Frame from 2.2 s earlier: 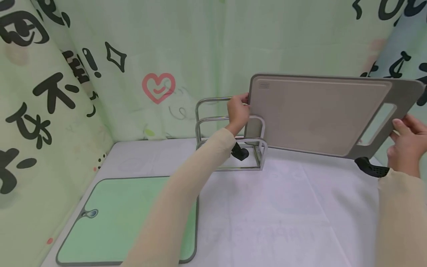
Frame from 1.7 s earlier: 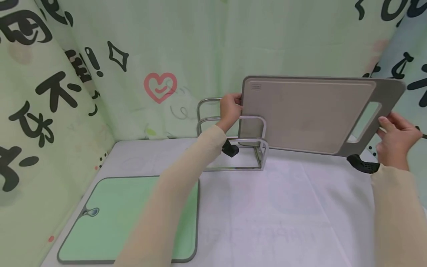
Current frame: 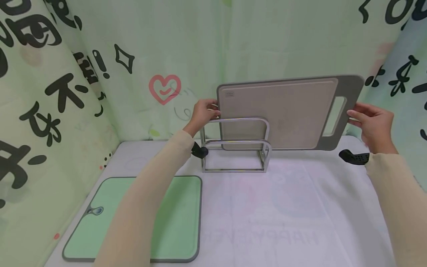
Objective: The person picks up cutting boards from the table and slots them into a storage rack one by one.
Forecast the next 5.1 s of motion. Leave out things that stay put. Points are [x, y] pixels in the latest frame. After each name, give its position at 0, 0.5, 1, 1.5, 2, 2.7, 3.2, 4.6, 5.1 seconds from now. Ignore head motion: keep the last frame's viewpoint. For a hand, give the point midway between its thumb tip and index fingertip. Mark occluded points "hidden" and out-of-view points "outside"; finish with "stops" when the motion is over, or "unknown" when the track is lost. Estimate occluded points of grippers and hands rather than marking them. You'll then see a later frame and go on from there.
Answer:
gray-brown cutting board with handle: [284, 114] [276, 115] [269, 115] [261, 115] [254, 115] [246, 115] [241, 115] [233, 115] [234, 115]
left hand: [227, 110] [221, 109] [214, 107] [208, 106] [202, 107] [195, 107] [189, 107] [183, 106] [184, 105]
right hand: [351, 107] [342, 108] [332, 108] [323, 108] [316, 107] [307, 106] [301, 106] [293, 106] [293, 105]

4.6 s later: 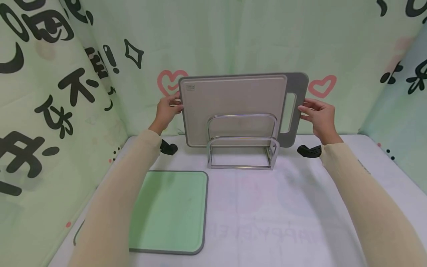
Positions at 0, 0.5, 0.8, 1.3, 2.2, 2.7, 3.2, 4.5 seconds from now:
left hand: [191, 102] [191, 101] [192, 101] [190, 103] [193, 118] [199, 134] [189, 143] [144, 159]
right hand: [303, 103] [303, 103] [304, 102] [305, 99] [308, 104] [286, 122] [265, 136] [215, 166]

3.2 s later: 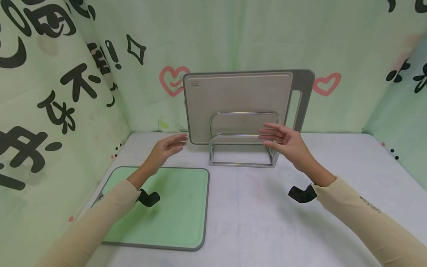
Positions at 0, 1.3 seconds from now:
left hand: [191, 141] [146, 156]
right hand: [267, 134] [217, 164]

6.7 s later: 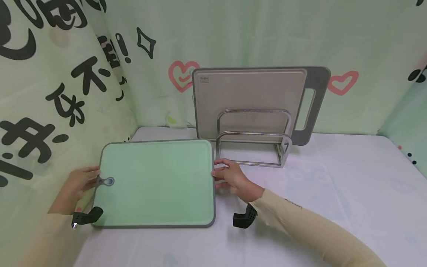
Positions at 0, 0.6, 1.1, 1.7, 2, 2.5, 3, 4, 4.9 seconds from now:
green cutting board with gray rim: [156, 182] [151, 161] [146, 147] [142, 136] [147, 132] [155, 130] [162, 130] [174, 128] [189, 125]
left hand: [107, 169] [99, 149] [86, 141] [82, 136] [88, 134] [99, 132] [108, 132] [122, 130] [136, 125]
right hand: [217, 167] [214, 146] [212, 134] [211, 120] [216, 116] [223, 115] [228, 116] [240, 115] [253, 113]

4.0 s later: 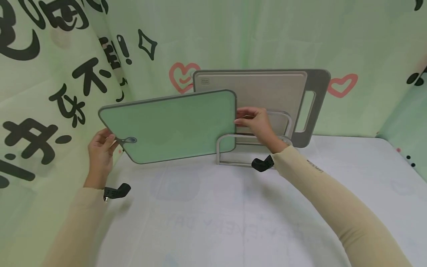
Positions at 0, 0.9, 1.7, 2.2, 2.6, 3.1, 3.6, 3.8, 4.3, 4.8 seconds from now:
green cutting board with gray rim: [175, 129] [189, 126] [206, 124] [215, 123] [220, 122] [226, 121] [230, 121] [233, 121] [242, 121] [248, 121]
left hand: [123, 131] [136, 126] [151, 122] [160, 120] [166, 119] [171, 118] [175, 117] [177, 117] [185, 116] [191, 115]
right hand: [240, 117] [253, 115] [269, 114] [279, 114] [285, 113] [291, 113] [296, 114] [298, 114] [308, 115] [314, 115]

